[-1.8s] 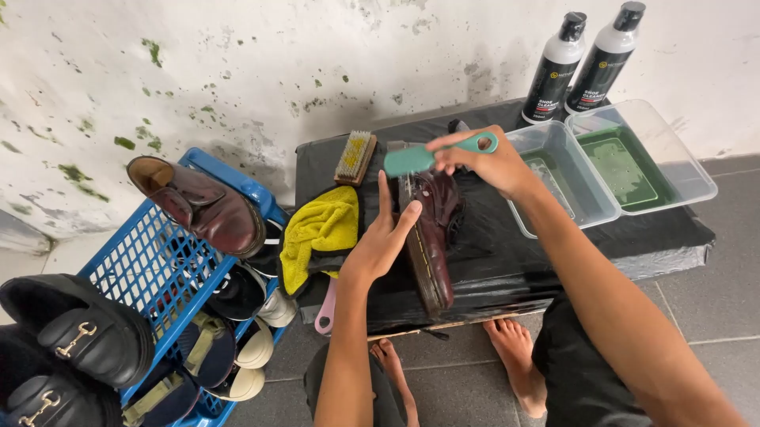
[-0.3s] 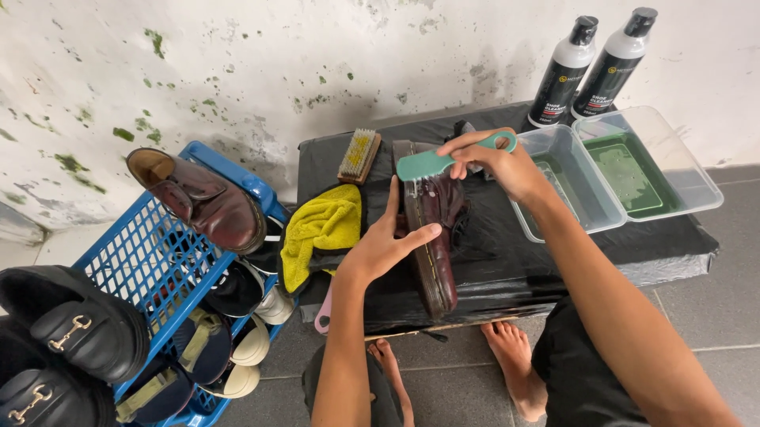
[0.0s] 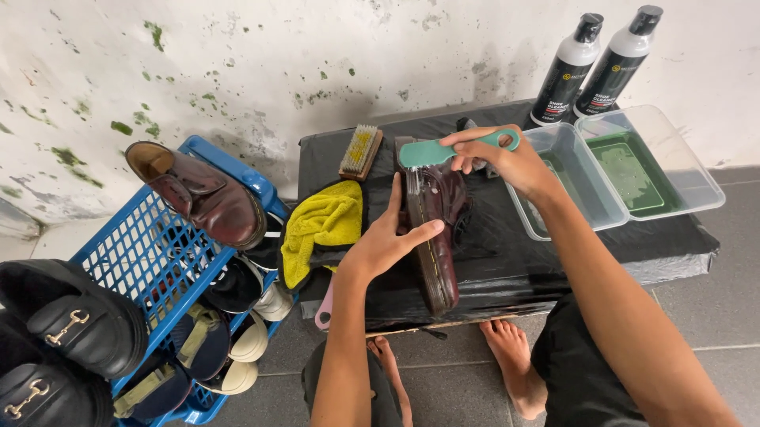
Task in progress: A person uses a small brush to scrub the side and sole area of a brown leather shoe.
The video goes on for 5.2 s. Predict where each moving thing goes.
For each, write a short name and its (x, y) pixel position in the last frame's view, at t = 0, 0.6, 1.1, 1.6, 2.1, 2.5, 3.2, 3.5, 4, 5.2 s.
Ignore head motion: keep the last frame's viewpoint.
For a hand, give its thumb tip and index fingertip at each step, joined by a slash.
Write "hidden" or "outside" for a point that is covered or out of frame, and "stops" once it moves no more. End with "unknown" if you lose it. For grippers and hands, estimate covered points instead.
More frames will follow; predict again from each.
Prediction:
teal plastic scrub brush: (452, 148) (452, 160) (450, 159) (450, 162) (462, 139) (474, 147) (460, 146) (472, 144) (454, 143) (482, 133)
brown leather shoe: (433, 225) (433, 227) (431, 226) (431, 225) (431, 225) (432, 222) (430, 222) (433, 221) (434, 222) (418, 222)
left hand: (444, 223)/(398, 173) (445, 225)/(398, 174) (443, 222)/(396, 175) (440, 218)/(395, 173) (443, 217)/(396, 170) (441, 209)/(394, 167) (438, 211)/(392, 166) (439, 209)/(395, 167) (441, 209)/(396, 170) (423, 210)/(381, 174)
right hand: (458, 151)/(439, 142) (457, 166)/(442, 152) (452, 163)/(438, 148) (453, 163)/(439, 152) (459, 139)/(448, 128) (471, 149)/(461, 132) (462, 166)/(450, 133) (477, 153)/(461, 134) (461, 156)/(443, 132) (497, 135)/(479, 125)

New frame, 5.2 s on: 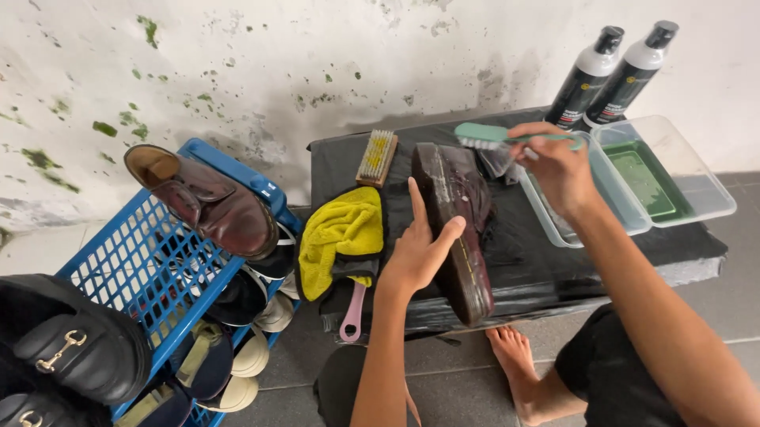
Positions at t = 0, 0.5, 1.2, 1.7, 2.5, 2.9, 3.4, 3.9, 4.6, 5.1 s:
teal plastic scrub brush: (514, 138) (489, 148) (478, 164) (489, 155) (479, 161) (479, 152) (487, 167) (488, 168) (493, 151) (481, 164)
left hand: (469, 219)/(412, 179) (463, 220)/(410, 181) (473, 213)/(429, 180) stops
right hand: (533, 140)/(510, 128) (498, 146)/(486, 141) (481, 162)/(470, 153) (494, 149)/(482, 155) (484, 149)/(480, 171) (483, 144)/(479, 161) (489, 157)/(499, 181) (491, 158)/(499, 180) (495, 143)/(499, 169) (487, 163)/(487, 187)

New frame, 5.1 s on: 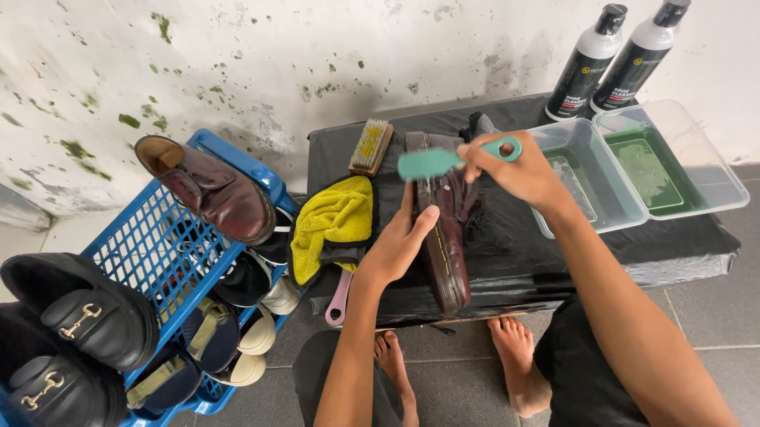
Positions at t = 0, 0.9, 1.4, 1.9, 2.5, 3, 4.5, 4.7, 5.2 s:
teal plastic scrub brush: (457, 157) (463, 164) (467, 151) (468, 143) (455, 161) (448, 140) (452, 154) (459, 127) (451, 154)
left hand: (444, 203)/(410, 176) (440, 204)/(407, 181) (439, 208)/(408, 181) (439, 209)/(409, 182) (437, 200)/(404, 173) (437, 202)/(406, 175) (445, 217)/(411, 183) stops
right hand: (463, 155)/(462, 180) (468, 158)/(460, 150) (480, 143)/(469, 138) (478, 146)/(474, 121) (471, 167)/(461, 152) (455, 139)/(446, 132) (462, 158)/(454, 145) (465, 139)/(460, 126) (470, 162)/(451, 150)

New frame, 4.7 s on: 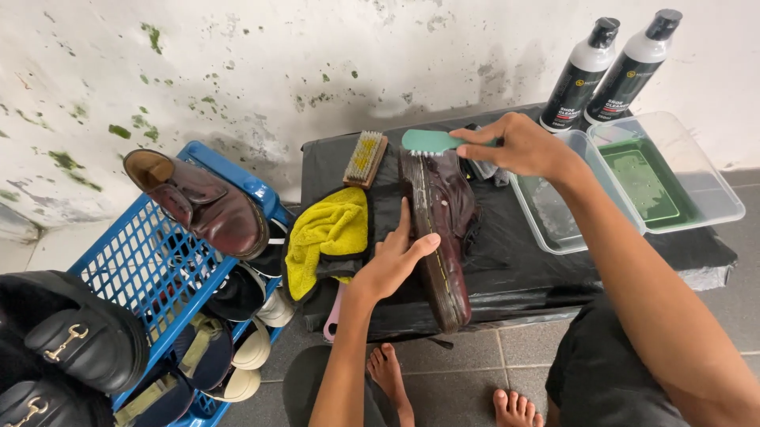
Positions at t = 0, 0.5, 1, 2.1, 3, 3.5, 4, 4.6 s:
teal plastic scrub brush: (451, 141) (443, 168) (439, 150) (444, 163) (436, 168) (455, 158) (458, 150) (454, 149)
right hand: (457, 154)/(452, 140) (462, 178)/(444, 165) (450, 160)/(441, 149) (462, 166)/(445, 156) (439, 172)/(436, 165) (456, 165)/(455, 156) (466, 160)/(454, 131) (464, 170)/(451, 139)

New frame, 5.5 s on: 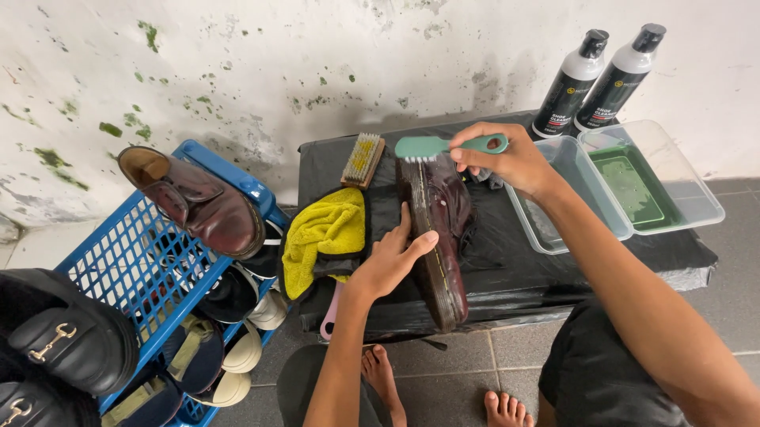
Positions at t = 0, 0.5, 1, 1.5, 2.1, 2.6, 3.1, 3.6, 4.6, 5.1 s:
teal plastic scrub brush: (449, 146) (446, 149) (441, 152) (438, 163) (442, 167) (442, 154) (446, 162) (451, 168) (455, 170) (456, 157)
right hand: (454, 155)/(452, 144) (453, 149)/(439, 140) (448, 151)/(433, 142) (449, 162)/(429, 153) (452, 161)/(435, 151) (455, 154)/(437, 145) (457, 162)/(445, 157) (465, 162)/(454, 154) (467, 161)/(455, 158) (470, 151)/(458, 153)

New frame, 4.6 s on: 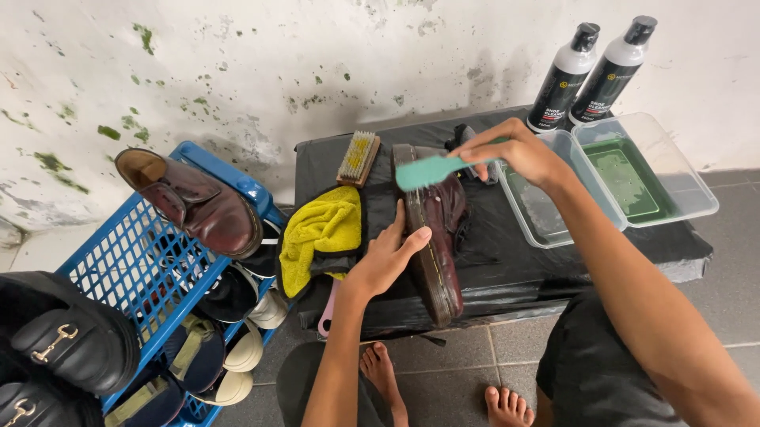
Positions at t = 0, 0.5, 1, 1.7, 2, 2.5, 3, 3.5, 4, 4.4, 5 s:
teal plastic scrub brush: (449, 166) (450, 153) (449, 173) (446, 156) (445, 157) (444, 176) (450, 179) (448, 173) (448, 147) (447, 162) (451, 174)
right hand: (460, 157)/(448, 154) (463, 147)/(451, 149) (462, 165)/(450, 165) (458, 153)/(452, 162) (458, 152)/(451, 159) (455, 170)/(456, 184) (462, 173)/(460, 184) (460, 166)/(459, 179) (460, 150)/(451, 147) (463, 167)/(449, 155) (473, 170)/(454, 164)

